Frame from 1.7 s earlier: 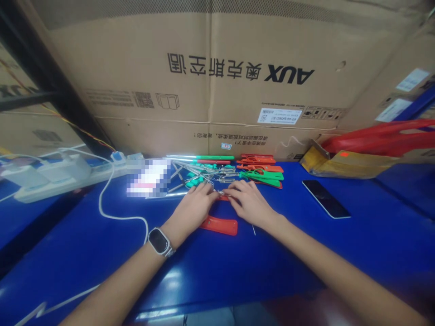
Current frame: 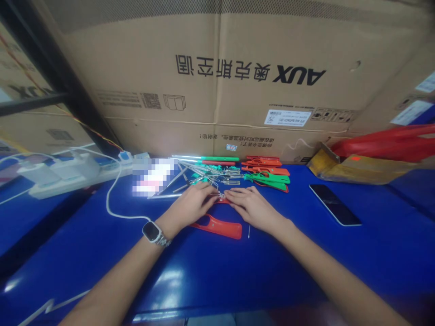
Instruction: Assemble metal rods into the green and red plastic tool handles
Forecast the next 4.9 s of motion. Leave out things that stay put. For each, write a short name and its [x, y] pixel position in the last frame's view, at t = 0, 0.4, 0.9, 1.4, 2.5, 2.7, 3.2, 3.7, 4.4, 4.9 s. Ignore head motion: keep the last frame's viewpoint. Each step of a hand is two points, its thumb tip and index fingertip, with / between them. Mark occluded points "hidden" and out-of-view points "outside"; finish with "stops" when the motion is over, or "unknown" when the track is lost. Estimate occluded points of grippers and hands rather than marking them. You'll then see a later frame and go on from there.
silver metal tube with white wire: [170, 196] [170, 196] [170, 196] [170, 196] [170, 196] [170, 196] [170, 196] [170, 196] [156, 197] [152, 194]
left hand: [217, 198]/[220, 196] [218, 196]/[220, 196] [219, 196]/[219, 198] [220, 195]/[220, 198] [218, 196]/[219, 198] [217, 195]/[219, 197] [217, 196]/[219, 197] [217, 196]/[219, 197] [204, 198]/[210, 189] [202, 199]/[207, 199]
right hand: [231, 205]/[221, 196] [231, 204]/[220, 197] [229, 205]/[219, 196] [226, 204]/[218, 194] [223, 203]/[216, 194] [223, 203]/[215, 193] [223, 203]/[214, 194] [222, 203]/[213, 195] [229, 199]/[222, 187] [217, 193]/[216, 195]

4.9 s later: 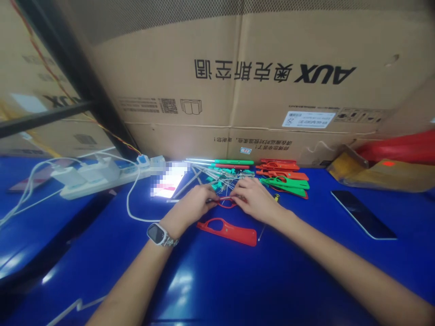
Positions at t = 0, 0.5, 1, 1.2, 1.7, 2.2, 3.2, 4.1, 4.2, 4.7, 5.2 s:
red plastic handle cover: [231, 232] [231, 232] [231, 232] [231, 232] [231, 232] [231, 232] [231, 232] [231, 222] [228, 222] [226, 213] [255, 195]
red handle half with inner mechanism: [232, 201] [234, 201] [237, 200] [237, 200] [241, 199] [243, 198] [242, 198] [243, 199] [227, 204] stops
silver metal tube with white wire: [174, 201] [175, 202] [178, 203] [179, 203] [191, 203] [192, 205] [192, 206] [187, 210] [181, 213] [173, 212] [177, 209]
left hand: [217, 203]/[222, 203] [217, 201]/[221, 206] [215, 201]/[223, 204] [214, 200]/[222, 204] [239, 213]/[241, 195] [239, 211]/[243, 199] [238, 210]/[242, 199] [238, 198]/[241, 190] [231, 190]/[237, 188] [221, 191]/[227, 190] [220, 203]/[223, 185]
right hand: [233, 197]/[231, 199] [244, 202]/[237, 201] [249, 208]/[239, 203] [249, 206]/[240, 203] [248, 207]/[241, 203] [249, 207]/[246, 203] [249, 203]/[240, 202] [248, 205]/[244, 201] [244, 213]/[242, 209] [241, 219]/[234, 217] [261, 199]/[257, 192]

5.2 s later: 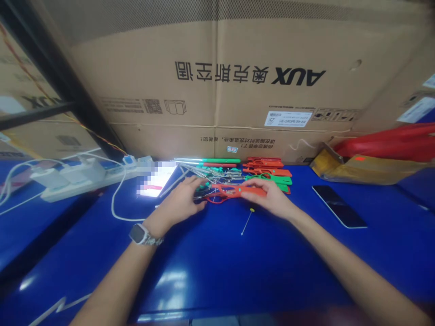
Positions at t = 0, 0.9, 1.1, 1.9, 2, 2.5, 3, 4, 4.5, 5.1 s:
red plastic handle cover: [238, 191] [210, 226] [210, 226] [210, 226] [210, 226] [211, 229] [228, 208] [234, 185] [232, 182] [234, 187]
silver metal tube with white wire: [158, 206] hidden hidden hidden hidden hidden hidden [168, 208] [172, 206] [170, 204]
left hand: [205, 201]/[209, 183] [194, 200]/[198, 200] [195, 200]/[198, 201] [203, 205]/[204, 202] [203, 203]/[204, 203] [208, 201]/[209, 193] [219, 190]/[218, 192] [219, 199]/[226, 201] [223, 203]/[229, 197] [219, 196]/[222, 193]
right hand: [242, 194]/[240, 189] [204, 199]/[205, 201] [205, 200]/[205, 202] [207, 199]/[203, 200] [211, 198]/[203, 197] [215, 237]/[215, 226] [235, 212]/[229, 205] [244, 188]/[228, 178] [234, 188]/[225, 177] [237, 190]/[230, 183]

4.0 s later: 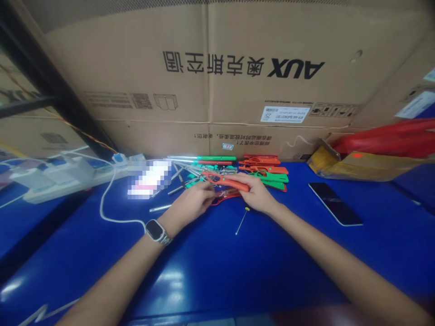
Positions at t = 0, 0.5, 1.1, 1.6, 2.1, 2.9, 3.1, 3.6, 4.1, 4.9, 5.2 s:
red plastic handle cover: [230, 184] [227, 181] [229, 186] [220, 196] stops
silver metal tube with white wire: [160, 208] [165, 207] [161, 205] [160, 206] [160, 206] [157, 206] [157, 204] [168, 199] stops
left hand: [214, 198]/[221, 200] [218, 203]/[224, 196] [213, 196]/[216, 193] [208, 206]/[209, 195] [218, 203]/[213, 195] [208, 208]/[209, 196] [206, 204]/[210, 196] [222, 202]/[218, 193] [221, 203]/[218, 193] stops
right hand: [240, 187]/[223, 177] [229, 187]/[219, 176] [232, 190]/[225, 182] [226, 199]/[218, 193] [225, 204]/[217, 196] [229, 200]/[225, 192] [229, 200]/[226, 193] [228, 200]/[228, 195] [227, 199]/[220, 185] [225, 201]/[224, 194] [225, 201]/[225, 194]

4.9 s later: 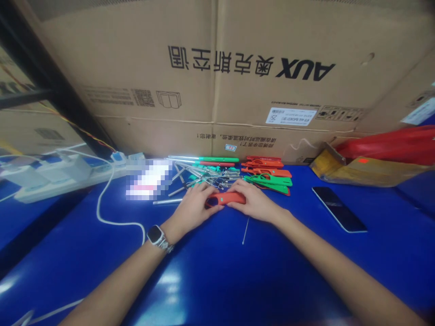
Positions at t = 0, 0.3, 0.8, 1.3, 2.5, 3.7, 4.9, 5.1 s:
red plastic handle cover: [224, 198] [224, 199] [226, 195] [214, 224] [215, 218] stops
red handle half with inner mechanism: hidden hidden [222, 201] [219, 200] [214, 202] [214, 202] [221, 203] [221, 202]
silver metal tube with white wire: [167, 201] [167, 201] [159, 202] [158, 202] [155, 205] hidden [157, 219] [156, 218]
left hand: [223, 206]/[219, 196] [221, 206]/[219, 196] [204, 201]/[213, 191] [210, 197]/[213, 199] [208, 203]/[211, 200] [201, 197]/[201, 200] [210, 203]/[210, 207] [208, 201]/[208, 202]
right hand: [228, 204]/[227, 196] [228, 204]/[227, 196] [229, 201]/[225, 193] [224, 233]/[218, 220] [227, 194]/[229, 199] [207, 198]/[210, 201] [230, 196]/[224, 196] [232, 196]/[224, 195]

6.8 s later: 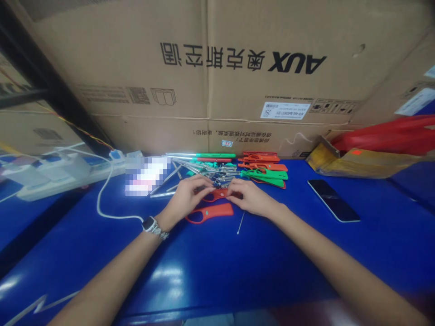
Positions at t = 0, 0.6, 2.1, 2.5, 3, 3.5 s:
left hand: [214, 189]/[215, 190] [212, 192]/[213, 189] [217, 195]/[215, 196] [199, 180]/[201, 180] [182, 178]/[186, 179] [185, 180]/[189, 182]
right hand: [228, 197]/[227, 201] [223, 198]/[223, 197] [223, 199]/[222, 198] [225, 199]/[222, 198] [203, 179]/[199, 180] [203, 180]/[201, 178]

